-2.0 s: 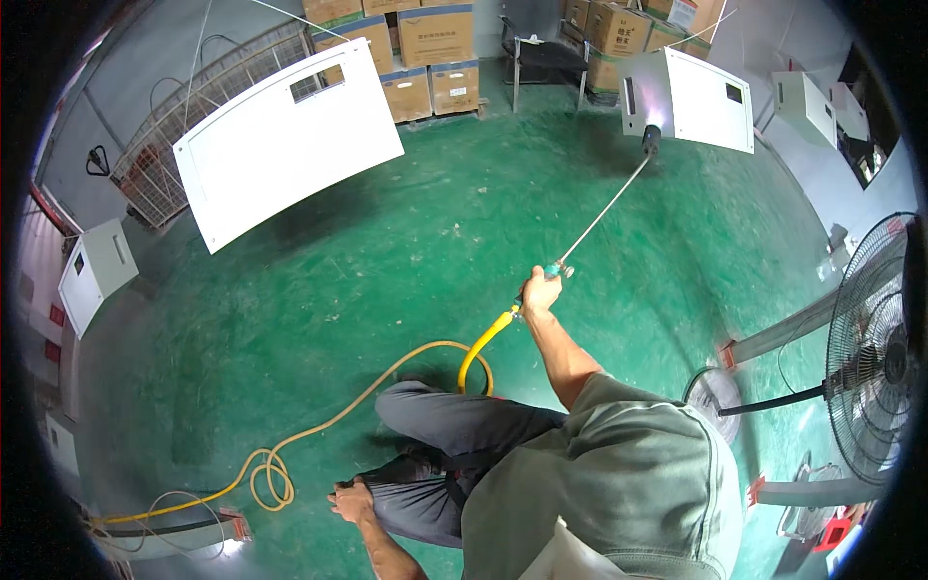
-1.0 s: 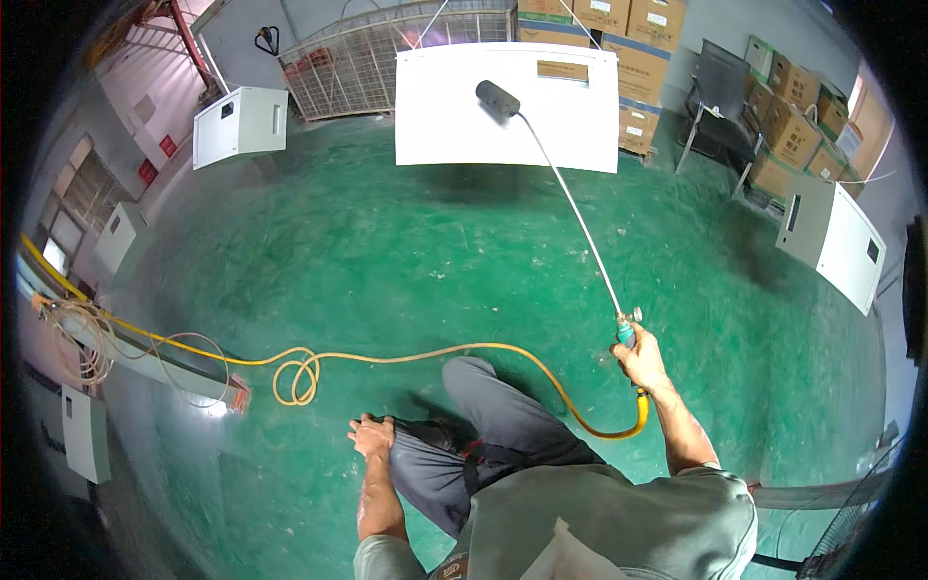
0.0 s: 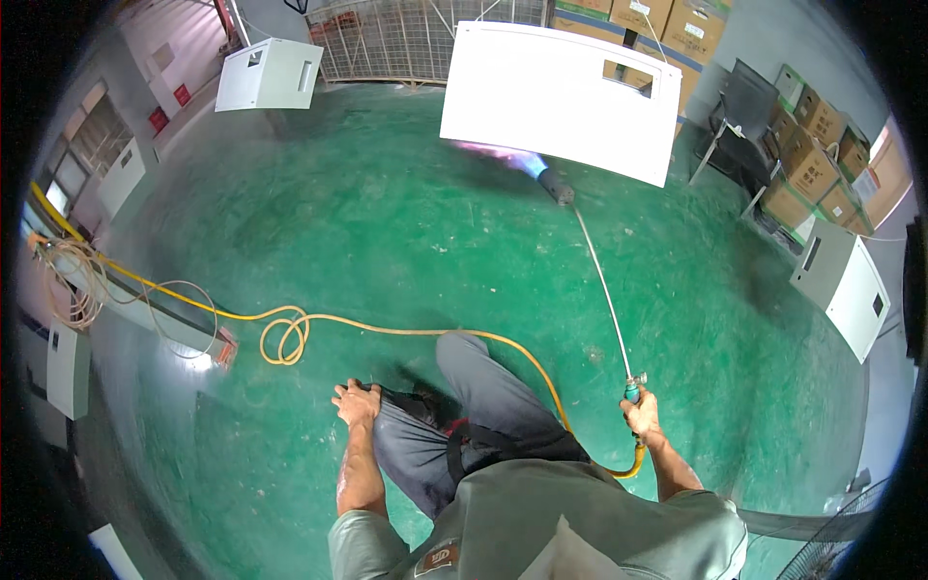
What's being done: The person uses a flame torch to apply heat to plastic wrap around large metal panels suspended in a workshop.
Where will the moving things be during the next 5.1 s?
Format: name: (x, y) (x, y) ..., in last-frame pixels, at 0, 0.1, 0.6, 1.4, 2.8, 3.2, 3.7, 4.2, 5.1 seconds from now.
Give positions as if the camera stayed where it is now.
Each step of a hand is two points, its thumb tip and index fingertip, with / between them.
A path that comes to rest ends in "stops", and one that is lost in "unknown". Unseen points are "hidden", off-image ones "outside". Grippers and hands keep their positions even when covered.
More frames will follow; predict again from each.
long gas torch with yellow hose: (606, 297) (614, 299) (528, 279) (403, 147) (404, 159) (407, 165) (428, 165) (424, 153) (450, 173)
right hand: (624, 403)/(628, 398) (625, 404)/(630, 400) (567, 377)/(571, 373) (437, 207)/(443, 207) (437, 219)/(443, 217) (444, 226)/(449, 224) (461, 231)/(465, 229) (450, 210)/(455, 208) (476, 232)/(480, 231)

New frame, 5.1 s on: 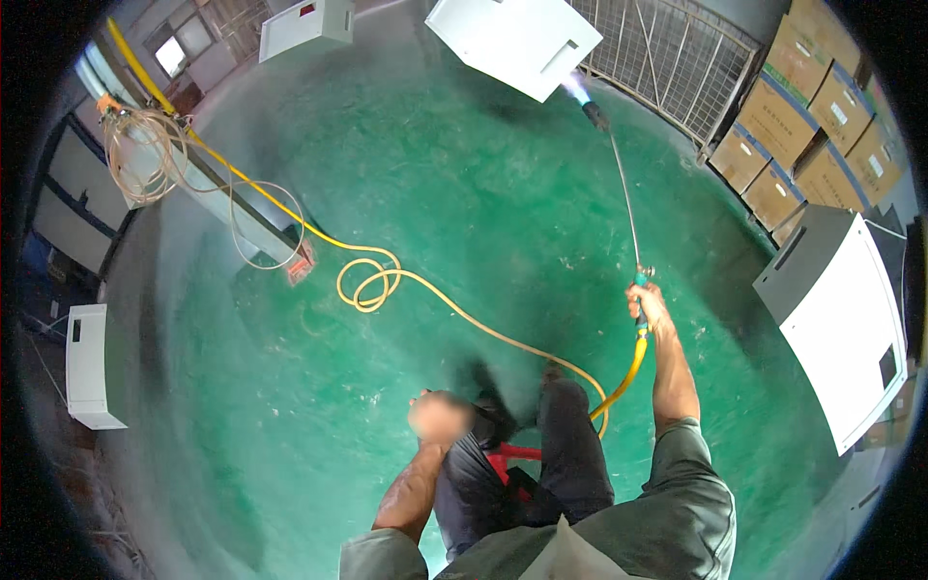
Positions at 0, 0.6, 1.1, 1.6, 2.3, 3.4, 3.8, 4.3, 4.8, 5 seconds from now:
long gas torch with yellow hose: (629, 212) (586, 225) (570, 221) (571, 226) (702, 222) (742, 254) (746, 288) (824, 347) (770, 410) (764, 423)
left hand: (463, 406)/(442, 401) (464, 400)/(441, 392) (463, 399)/(442, 393) (464, 400)/(442, 390) (466, 398)/(444, 387) (464, 410)/(440, 397) (468, 416)/(448, 404) (476, 422)/(457, 413) (469, 419)/(450, 409) (467, 417)/(449, 408)
right hand: (628, 289)/(632, 289) (586, 317)/(591, 315) (566, 315)/(572, 311) (579, 343)/(586, 337) (697, 355)/(707, 353) (735, 402)/(753, 389) (737, 429)/(757, 413) (735, 374)/(739, 382) (683, 368)/(679, 379) (686, 371)/(680, 383)

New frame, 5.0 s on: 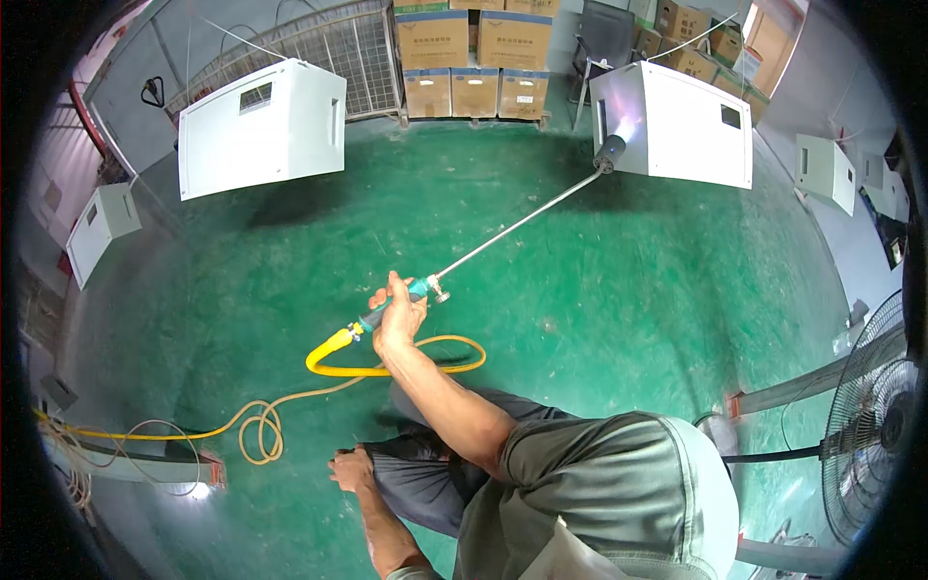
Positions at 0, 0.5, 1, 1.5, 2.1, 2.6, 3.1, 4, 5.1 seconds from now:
long gas torch with yellow hose: (508, 231) (504, 223) (498, 219) (506, 216) (527, 232) (536, 236) (531, 159) (408, 203) (466, 269)
left hand: (358, 449)/(345, 455) (346, 452)/(333, 458) (336, 452)/(319, 457) (333, 454)/(319, 458) (332, 454)/(318, 458) (332, 456)/(317, 461) (340, 454)/(326, 459) stops
right hand: (393, 273)/(403, 283) (405, 262)/(416, 270) (410, 260)/(420, 265) (415, 258)/(424, 263) (412, 267)/(422, 274) (445, 264)/(453, 270) (519, 300)/(530, 297) (496, 299)/(511, 271) (518, 361)/(525, 352)

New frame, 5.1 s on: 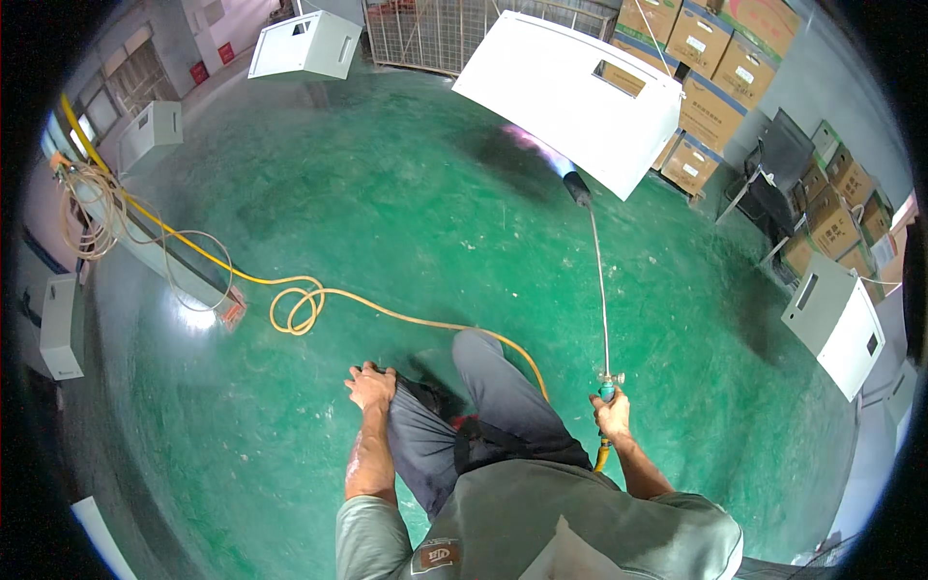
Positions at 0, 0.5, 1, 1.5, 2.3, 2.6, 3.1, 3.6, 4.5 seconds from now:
long gas torch with yellow hose: (602, 294) (577, 293) (587, 275) (644, 269) (532, 245) (483, 183) (445, 110) (427, 121) (439, 131)
right hand: (593, 396)/(602, 392) (581, 401)/(593, 395) (585, 399)/(597, 391) (610, 389)/(621, 387) (558, 355)/(567, 349) (513, 277)/(524, 275) (463, 173)/(478, 177) (447, 177)/(461, 181) (461, 197)/(469, 193)

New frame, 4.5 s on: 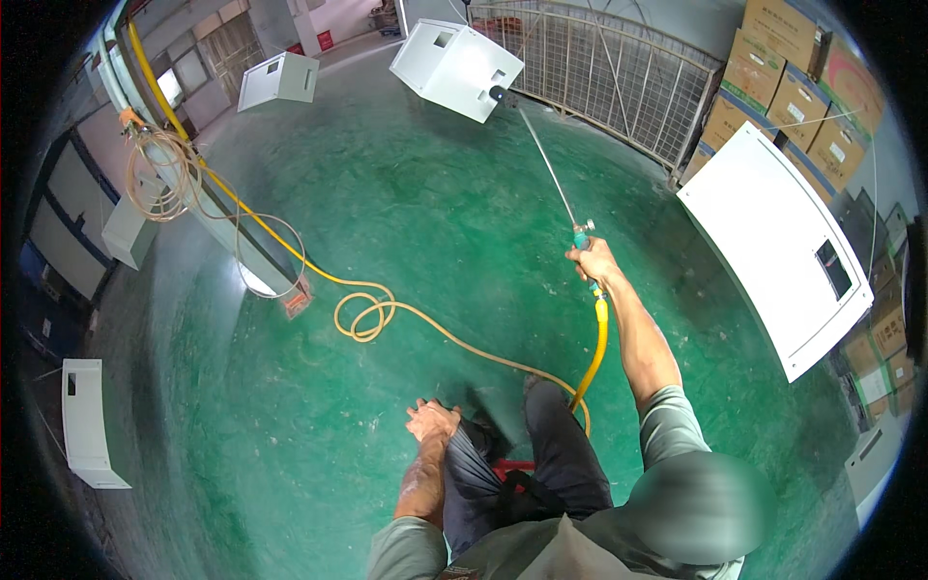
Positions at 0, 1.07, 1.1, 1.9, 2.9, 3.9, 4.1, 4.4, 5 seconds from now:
long gas torch with yellow hose: (554, 178) (580, 207) (579, 208) (605, 217) (596, 205) (563, 254) (557, 252) (556, 251) (637, 250)
right hand: (566, 254)/(574, 252) (590, 287)/(595, 283) (589, 289)/(594, 286) (604, 293)/(608, 290) (598, 269)/(602, 267) (567, 337)/(574, 333) (562, 337)/(568, 333) (562, 343)/(568, 338) (632, 367)/(638, 361)

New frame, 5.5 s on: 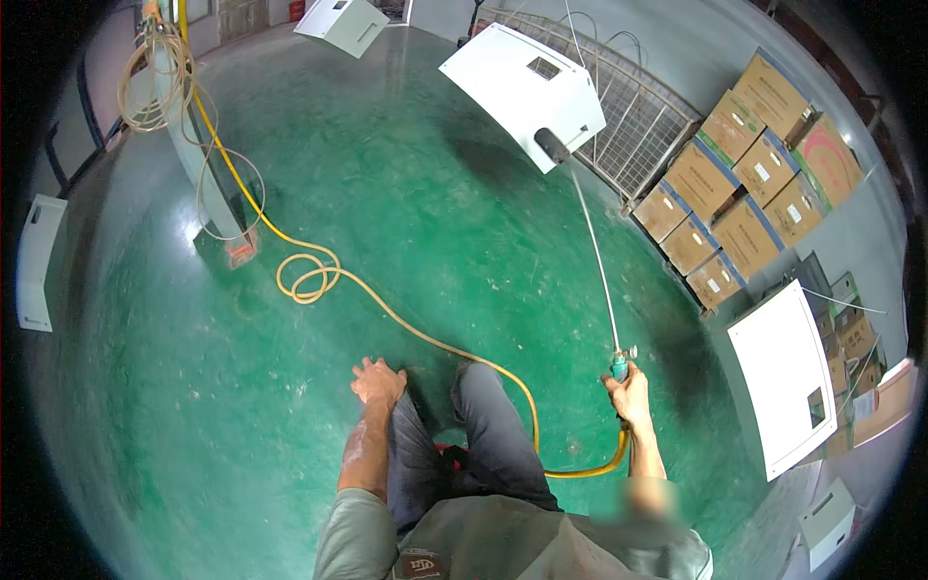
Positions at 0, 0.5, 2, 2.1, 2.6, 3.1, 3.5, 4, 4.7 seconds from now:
long gas torch with yellow hose: (599, 261) (639, 248) (609, 194) (586, 215) (553, 263) (560, 274) (569, 284) (575, 294) (557, 311)
right hand: (606, 377)/(616, 372) (639, 357)/(657, 350) (623, 291)/(641, 287) (592, 316)/(605, 316) (557, 351)/(561, 352) (564, 357)/(567, 362) (569, 358)/(571, 360) (567, 364)/(569, 362) (554, 420)/(560, 414)

